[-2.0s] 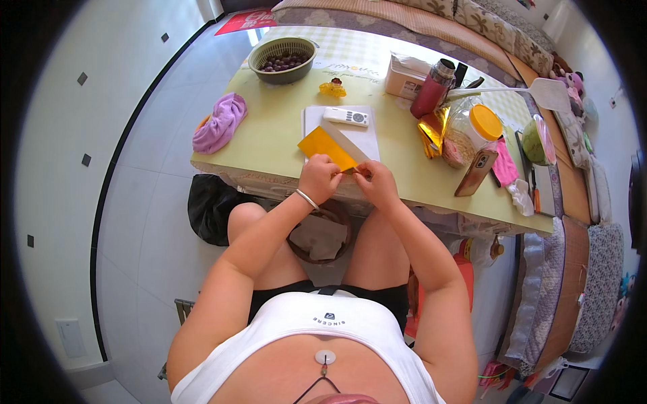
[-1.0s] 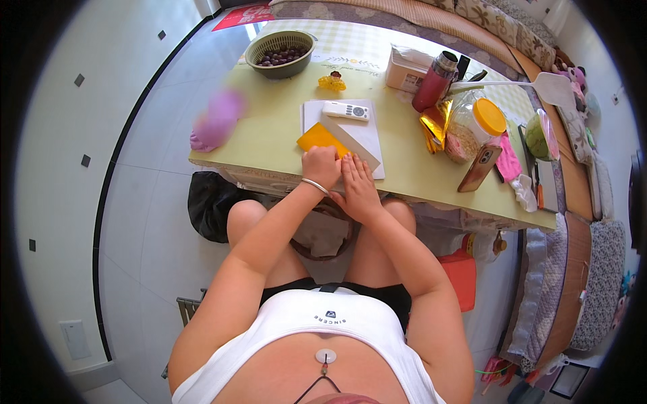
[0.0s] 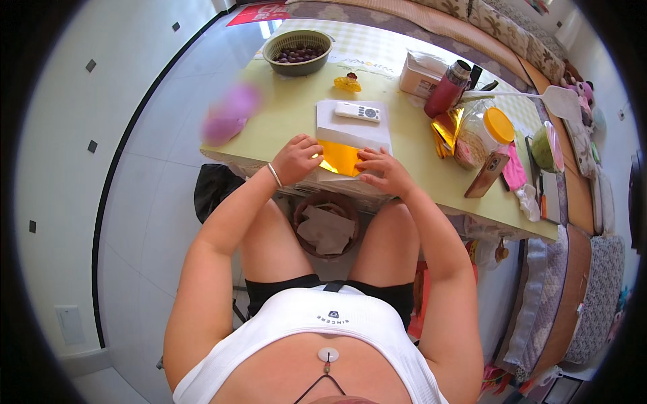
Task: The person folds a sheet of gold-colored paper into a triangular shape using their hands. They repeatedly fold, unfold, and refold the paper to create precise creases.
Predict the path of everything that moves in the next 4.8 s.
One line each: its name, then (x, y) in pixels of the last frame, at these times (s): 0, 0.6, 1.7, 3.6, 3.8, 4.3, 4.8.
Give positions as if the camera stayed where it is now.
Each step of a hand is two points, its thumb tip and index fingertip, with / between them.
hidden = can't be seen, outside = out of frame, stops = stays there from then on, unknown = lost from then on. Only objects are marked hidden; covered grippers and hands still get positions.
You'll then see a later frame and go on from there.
left hand: (315, 162)/(322, 158) (317, 162)/(324, 156) (330, 155)/(325, 150) (343, 169)/(345, 151) (341, 169)/(342, 147) (335, 151)/(330, 129) (337, 151)/(339, 149)
right hand: (363, 179)/(359, 168) (340, 172)/(352, 163) (343, 166)/(345, 151) (358, 166)/(373, 143) (357, 166)/(373, 142) (368, 153)/(371, 128) (366, 155)/(356, 144)

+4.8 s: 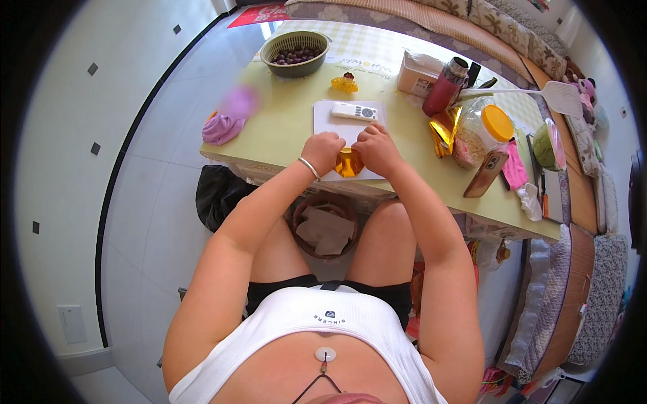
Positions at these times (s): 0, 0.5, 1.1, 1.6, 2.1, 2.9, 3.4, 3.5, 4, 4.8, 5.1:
gold foil paper sheet: (348, 162) (348, 161) (349, 161) (349, 153) (342, 164) (345, 168) (347, 166) (347, 166) (346, 166) (343, 175) (344, 171)
left hand: (334, 151)/(337, 149) (329, 175)/(327, 154) (313, 168)/(314, 165) (312, 160)/(313, 157) (311, 169)/(311, 163) (318, 161)/(320, 159) (336, 174)/(320, 164) (337, 177)/(321, 165) (332, 176)/(320, 163) (313, 166)/(310, 159) (315, 163)/(310, 160)
right hand: (363, 155)/(353, 143) (368, 170)/(371, 147) (379, 171)/(381, 166) (381, 164)/(383, 160) (373, 171)/(372, 169) (374, 169)/(373, 162) (360, 175)/(372, 162) (359, 177)/(372, 160) (356, 186)/(372, 159) (370, 175)/(370, 165) (372, 175)/(372, 161)

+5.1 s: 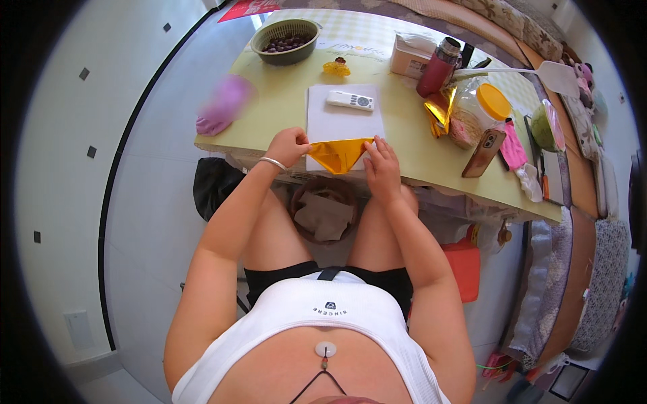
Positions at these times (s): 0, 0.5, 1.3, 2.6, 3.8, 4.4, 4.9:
gold foil paper sheet: (339, 155) (419, 96) (440, 121) hidden hidden hidden hidden
white remote control: (350, 100) (350, 100) (350, 100) (350, 100) (352, 117) stops
left hand: (309, 148)/(304, 145) (394, 99)/(390, 97) (431, 122)/(437, 110) (337, 167)/(328, 138) (349, 167)/(341, 139) (348, 165)/(332, 132) (334, 160)/(318, 128)
right hand: (368, 157)/(367, 143) (383, 158)/(380, 150) (391, 163)/(388, 157) (381, 134)/(385, 117) (354, 132)/(367, 114) (352, 133)/(366, 116) (362, 128)/(373, 114)

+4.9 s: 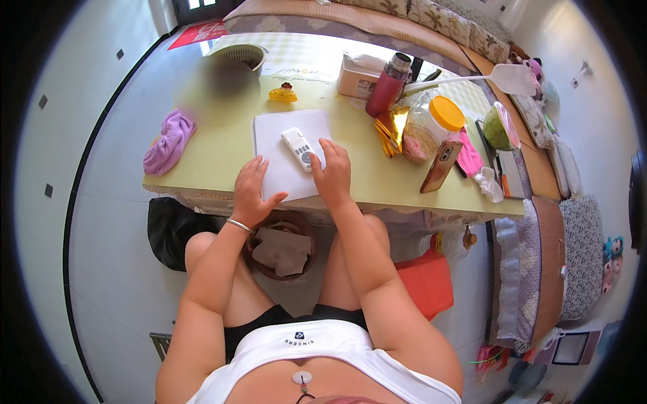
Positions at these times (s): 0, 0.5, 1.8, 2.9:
left hand: (287, 193)/(266, 160) (280, 194)/(262, 164) (270, 200)/(276, 175) (168, 159)/(158, 146)
right hand: (313, 156)/(323, 140) (340, 152)/(348, 140) (346, 153)/(345, 146) (383, 209)/(381, 204)

